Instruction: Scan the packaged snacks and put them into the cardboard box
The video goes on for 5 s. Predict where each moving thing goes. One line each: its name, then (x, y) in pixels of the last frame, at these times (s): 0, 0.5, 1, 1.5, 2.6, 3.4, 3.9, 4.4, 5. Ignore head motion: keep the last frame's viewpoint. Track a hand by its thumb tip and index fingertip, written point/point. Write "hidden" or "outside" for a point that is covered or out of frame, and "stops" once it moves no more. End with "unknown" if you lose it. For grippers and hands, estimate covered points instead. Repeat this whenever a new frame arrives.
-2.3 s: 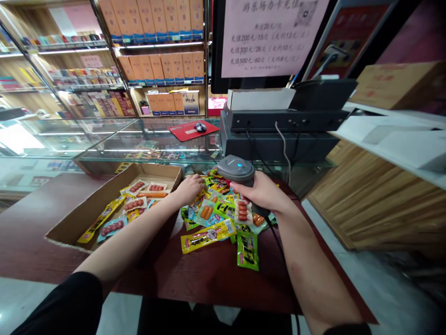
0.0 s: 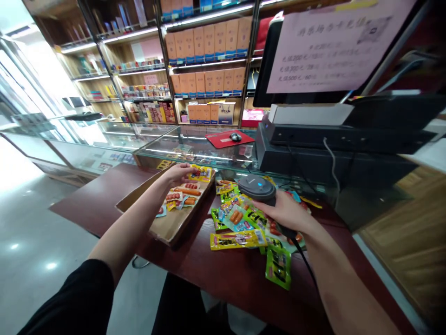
gray barcode scanner: (258, 189) (251, 192) (273, 182) (277, 181) (258, 190) (256, 190) (254, 191) (252, 191) (294, 180)
small yellow snack packet: hidden hidden hidden (228, 192) (222, 181) (224, 184) (193, 169) hidden hidden
left hand: (200, 169)/(190, 169) (171, 168)/(169, 171) (236, 183)/(229, 183) (226, 194)/(233, 187) (222, 180)/(213, 175) (224, 182)/(215, 178) (195, 166)/(189, 164) (181, 167)/(178, 169) (250, 180)/(242, 181)
right hand: (252, 202)/(251, 196) (245, 206)/(245, 203) (266, 196)/(265, 191) (271, 195)/(268, 188) (253, 202)/(251, 196) (251, 202)/(249, 196) (249, 203)/(247, 199) (248, 204)/(249, 202) (283, 194)/(281, 196)

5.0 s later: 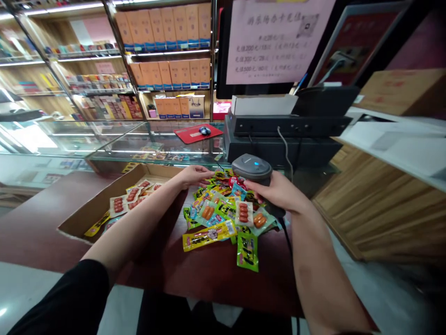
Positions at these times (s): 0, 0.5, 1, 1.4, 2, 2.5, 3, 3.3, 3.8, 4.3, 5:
gray barcode scanner: (252, 169) (270, 165) (241, 201) (231, 202) (237, 210) (204, 197) (247, 200) (269, 208) (262, 209) (252, 213) (233, 212)
blue snack packet: hidden (239, 191) (208, 185) (205, 180) (204, 183) (129, 178) hidden hidden hidden hidden hidden
green sausage packet: hidden hidden hidden hidden hidden hidden hidden hidden (229, 205) (221, 191) (219, 187)
left hand: (216, 174)/(210, 176) (239, 194)/(240, 187) (210, 186)/(203, 180) (205, 182)/(197, 175) (204, 181)/(195, 175) (129, 165)/(127, 166) (209, 184)/(204, 181) (226, 197)/(227, 195) (225, 215)/(227, 203) (217, 195)/(215, 191) (215, 196)/(212, 189)
right hand: (243, 184)/(244, 186) (259, 179)/(261, 183) (234, 212)/(235, 205) (220, 216)/(224, 207) (225, 225)/(228, 215) (195, 214)/(201, 205) (235, 215)/(240, 210) (255, 220)/(259, 218) (252, 220)/(254, 217) (241, 224)/(244, 218) (226, 223)/(231, 220)

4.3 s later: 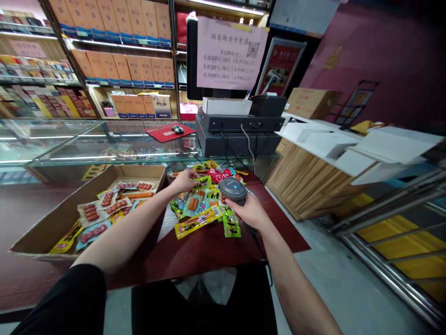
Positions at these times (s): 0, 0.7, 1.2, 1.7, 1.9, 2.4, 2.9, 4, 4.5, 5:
gray barcode scanner: (233, 191) (218, 194) (217, 194) (188, 188) (181, 191) (234, 190) (247, 192) (198, 188) (194, 183) (199, 180)
green sausage packet: (202, 181) (201, 178) (200, 175) (128, 178) (130, 199) stops
left hand: (201, 184)/(199, 181) (201, 183)/(196, 179) (199, 179)/(194, 176) (120, 173)/(117, 170) (119, 173)/(118, 171) (219, 185)/(216, 183) (235, 199)/(228, 191) (176, 174)/(173, 170) (184, 177)/(177, 174) (185, 182)/(180, 179)
right hand: (227, 200)/(227, 196) (214, 204)/(217, 201) (212, 204)/(215, 201) (183, 201)/(187, 195) (178, 203)/(181, 196) (229, 200)/(230, 197) (243, 200)/(244, 201) (193, 199)/(196, 196) (188, 193)/(190, 191) (192, 191)/(195, 189)

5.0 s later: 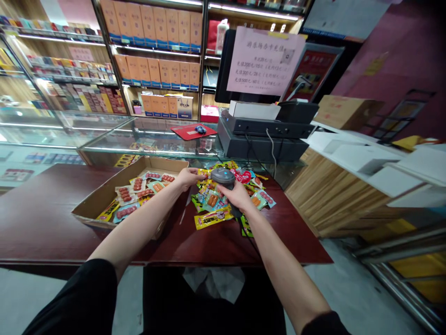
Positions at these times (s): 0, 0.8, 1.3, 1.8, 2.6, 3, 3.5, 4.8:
gray barcode scanner: (223, 177) (222, 181) (215, 175) (222, 173) (230, 169) (229, 170) (229, 174) (233, 170)
small yellow snack packet: (203, 174) (201, 170) (174, 158) hidden hidden hidden hidden hidden
small yellow snack packet: hidden hidden hidden hidden (209, 179) (202, 164) (206, 171) hidden
left hand: (210, 177)/(204, 174) (202, 172)/(196, 169) (177, 157)/(170, 156) (194, 167)/(187, 165) (209, 187)/(205, 184) (205, 165)/(200, 162) (208, 172)/(200, 170) (145, 153)/(139, 159)
right hand: (217, 186)/(218, 185) (216, 190)/(218, 187) (210, 186)/(213, 185) (216, 183)/(219, 183) (228, 178)/(227, 178) (228, 180)/(224, 174) (228, 183)/(224, 177) (230, 179)/(231, 180)

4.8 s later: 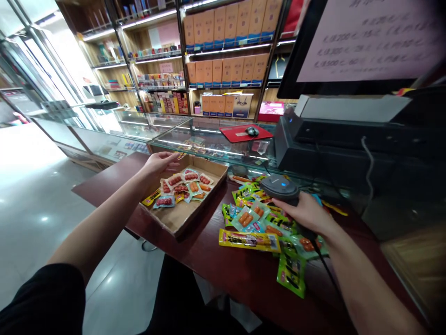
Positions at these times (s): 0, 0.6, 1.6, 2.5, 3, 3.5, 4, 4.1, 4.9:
gray barcode scanner: (281, 190) (305, 184) (308, 183) (289, 189) (278, 195) (278, 195) (277, 194) (276, 193) (301, 186)
long yellow snack packet: hidden hidden hidden (250, 181) (236, 173) (237, 174) (220, 165) (199, 162) (181, 179)
left hand: (183, 154)/(179, 159) (259, 189)/(254, 186) unknown
right hand: (272, 201)/(275, 203) (295, 195)/(295, 199) (298, 196)/(296, 187) (284, 201)/(282, 194) (275, 207)/(270, 197) (274, 208)/(269, 195) (273, 207)/(269, 196) (271, 207)/(268, 197) (290, 199)/(288, 192)

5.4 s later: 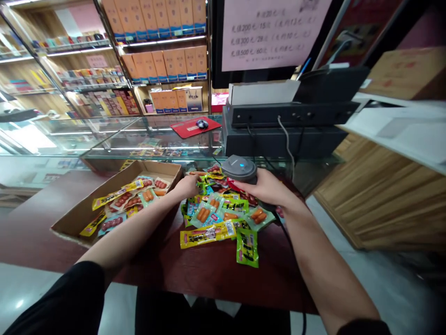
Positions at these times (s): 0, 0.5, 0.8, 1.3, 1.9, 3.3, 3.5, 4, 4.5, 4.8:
gray barcode scanner: (240, 169) (230, 176) (227, 181) (224, 183) (224, 182) (238, 176) (240, 173) (235, 176) (229, 181) (226, 183)
green snack packet: (201, 184) (198, 187) (202, 180) (200, 172) (198, 171) (121, 207) stops
green snack packet: hidden hidden hidden hidden hidden (204, 183) (204, 183) (203, 184) (197, 169) (202, 173)
left hand: (199, 191)/(202, 184) (193, 197)/(193, 192) (200, 185)/(196, 179) (199, 172)/(194, 171) (197, 168)/(193, 167) (205, 174)/(198, 170) (205, 179)/(197, 174) (208, 188)/(199, 183) (198, 169)/(193, 169) (201, 172)/(196, 172)
right hand: (234, 185)/(231, 175) (227, 190)/(224, 180) (224, 195)/(221, 182) (222, 195)/(220, 184) (221, 196)/(218, 184) (236, 189)/(237, 190) (238, 187)/(239, 188) (233, 191)/(235, 189) (226, 193)/(225, 185) (224, 196)/(222, 188)

